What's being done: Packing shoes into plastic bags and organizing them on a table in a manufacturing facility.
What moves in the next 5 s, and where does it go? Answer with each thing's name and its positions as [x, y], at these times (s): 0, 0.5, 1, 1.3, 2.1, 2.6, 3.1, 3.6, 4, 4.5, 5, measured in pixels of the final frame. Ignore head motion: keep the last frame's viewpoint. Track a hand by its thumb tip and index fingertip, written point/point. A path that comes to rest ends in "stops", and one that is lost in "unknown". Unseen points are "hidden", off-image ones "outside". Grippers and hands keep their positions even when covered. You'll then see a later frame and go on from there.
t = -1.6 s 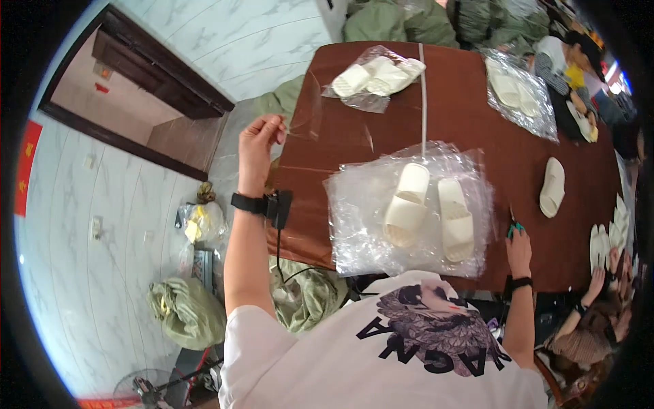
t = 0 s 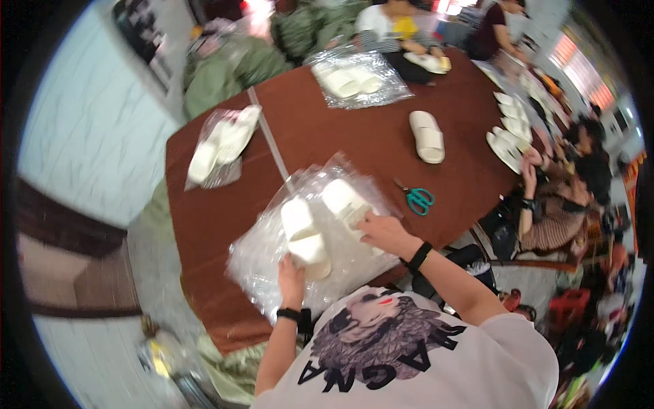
white slipper: [305, 238] [300, 226] [328, 260] [356, 228] [431, 138] stops
white slipper: [349, 210] [367, 231] [353, 248] [363, 225] [430, 134] stops
left hand: [301, 269]/[289, 253] [273, 240]/[271, 227] [297, 231]/[316, 235] [298, 256]/[295, 248] [316, 284]/[297, 266] [299, 280]/[284, 263] [240, 281]/[223, 282] [249, 266]/[231, 255] [277, 273]/[255, 261] [211, 189]/[214, 196] [210, 173]/[213, 175]
right hand: [366, 239]/[362, 226] [381, 255]/[379, 250] [378, 283]/[376, 276] [384, 260]/[378, 250] [406, 186]/[397, 169] [363, 231]/[350, 223] [329, 260]/[307, 255] [298, 266]/[282, 262] [331, 181]/[328, 161] [336, 233]/[322, 218] [338, 237]/[327, 221]

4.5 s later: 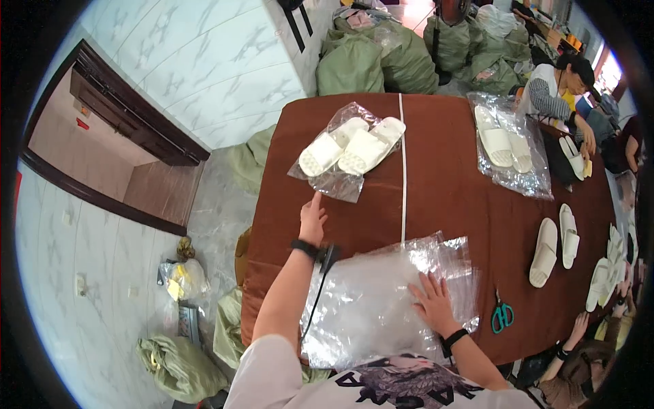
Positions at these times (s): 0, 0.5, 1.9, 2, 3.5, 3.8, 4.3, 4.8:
clear plastic bag: [344, 153] [354, 151] [399, 305] [398, 304] [398, 308] [392, 305] [389, 307] [390, 310]
white slipper: [330, 148] [336, 144] [388, 287] [388, 287] [388, 287] [388, 287] [388, 287] [394, 292]
white slipper: [371, 146] [377, 149] [422, 360] [422, 360] [422, 360] [422, 360] [422, 360] [411, 357]
left hand: [316, 195]/[315, 199] [320, 167]/[322, 170] [356, 328]/[345, 304] [357, 328]/[346, 304] [360, 324]/[349, 300] stops
right hand: [415, 306]/[412, 287] [415, 310]/[415, 290] [475, 294]/[477, 288] [473, 292]/[475, 287] [464, 288]/[465, 283] [445, 279]/[447, 276] [443, 277]/[439, 269] [447, 277]/[450, 271]

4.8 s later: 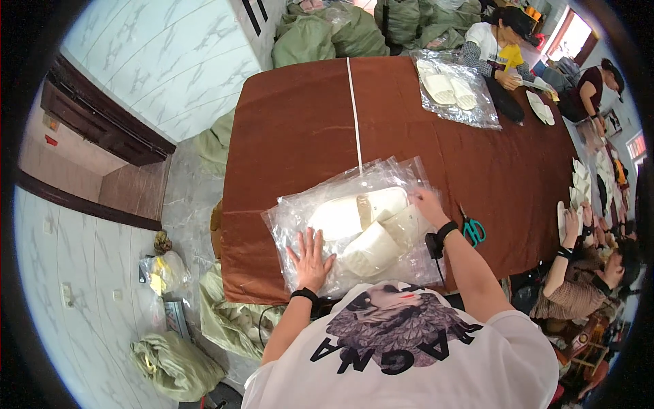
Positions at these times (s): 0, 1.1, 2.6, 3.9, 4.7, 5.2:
clear plastic bag: [358, 230] [352, 229] [359, 223] [371, 204] [354, 225] [350, 219]
white slipper: [358, 213] [359, 217] [488, 205] [513, 206] stops
white slipper: [381, 242] [395, 252] [494, 227] [506, 234] stops
left hand: [333, 256]/[318, 232] [327, 256]/[315, 234] [329, 254]/[318, 231] [298, 238]/[305, 246] [286, 250]/[292, 252] [284, 244]/[286, 237]
right hand: [407, 199]/[410, 195] [402, 205]/[406, 202] [532, 202]/[529, 198] [452, 172]/[446, 169] [420, 219]/[421, 212] [424, 224]/[426, 219]

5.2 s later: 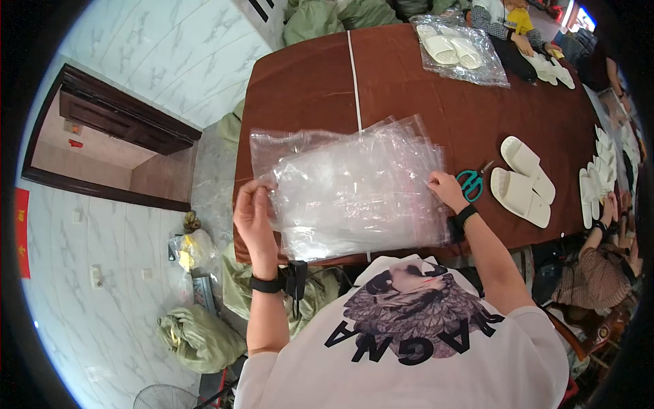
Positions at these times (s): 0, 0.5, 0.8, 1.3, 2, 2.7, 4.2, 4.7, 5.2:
stack of clear plastic bags: [360, 194] [366, 196] [359, 189] [365, 181] [352, 185] [333, 189] [344, 187] [351, 186] [355, 187]
clear plastic bag: [345, 176] [357, 150] [368, 150] [384, 142] [358, 169] hidden hidden hidden hidden
left hand: [263, 189]/[267, 183] [296, 198]/[300, 194] [315, 202]/[317, 197] [320, 149]/[317, 146] [301, 195]/[298, 191] [272, 226]/[269, 222] [293, 202]/[279, 197] [295, 206]/[282, 198] [298, 208]/[280, 200]
right hand: [430, 184]/[432, 180] [430, 186]/[433, 181] [430, 187]/[432, 183] [430, 192]/[433, 191] [439, 190]/[439, 186] [384, 176]/[384, 160] [404, 166]/[415, 165] [401, 166]/[413, 163] [400, 179]/[415, 172]

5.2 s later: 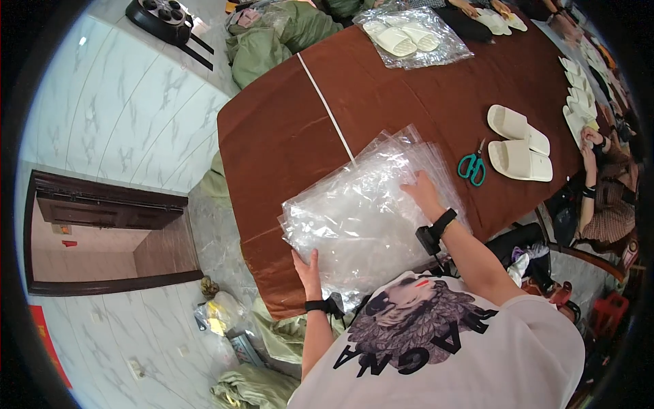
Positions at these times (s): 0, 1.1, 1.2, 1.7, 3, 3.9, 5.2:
stack of clear plastic bags: [368, 215] [360, 219] [361, 216] [367, 225] [366, 184] [378, 211] [415, 38]
left hand: [316, 250]/[294, 247] [312, 255]/[288, 253] [311, 255]/[289, 256] [312, 252]/[301, 247] [321, 220]/[308, 203] [326, 237]/[328, 231] [318, 256]/[315, 252]
right hand: [404, 187]/[415, 175] [393, 175]/[397, 169] [394, 167]/[404, 155] [409, 186]/[416, 179] [455, 146]/[453, 133] [430, 178]/[429, 173] [450, 71]/[450, 65]

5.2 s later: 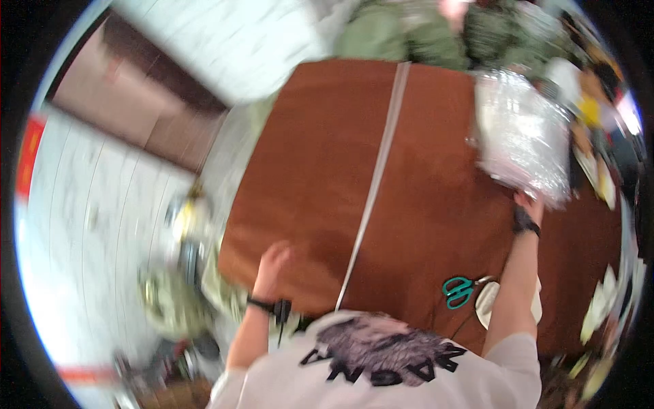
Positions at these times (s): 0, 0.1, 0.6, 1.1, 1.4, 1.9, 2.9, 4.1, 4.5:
bagged pair of white slippers: hidden hidden hidden [261, 284] [261, 284] [261, 284] [258, 277] [160, 262] [238, 158]
left hand: [287, 254]/[288, 247] [265, 260]/[268, 253] [248, 329]/[251, 328] [270, 316]/[274, 317] [276, 306]/[269, 302] [252, 292]/[247, 278] [256, 283]/[251, 272] [142, 275]/[141, 262] [219, 135]/[227, 117]
right hand: [526, 191]/[531, 185] [527, 205]/[535, 200] [486, 209]/[481, 203] [269, 226]/[270, 223] [226, 267]/[225, 267] [232, 268]/[232, 267] [230, 272]/[232, 271] [243, 289]/[245, 287] [327, 298]/[327, 297]

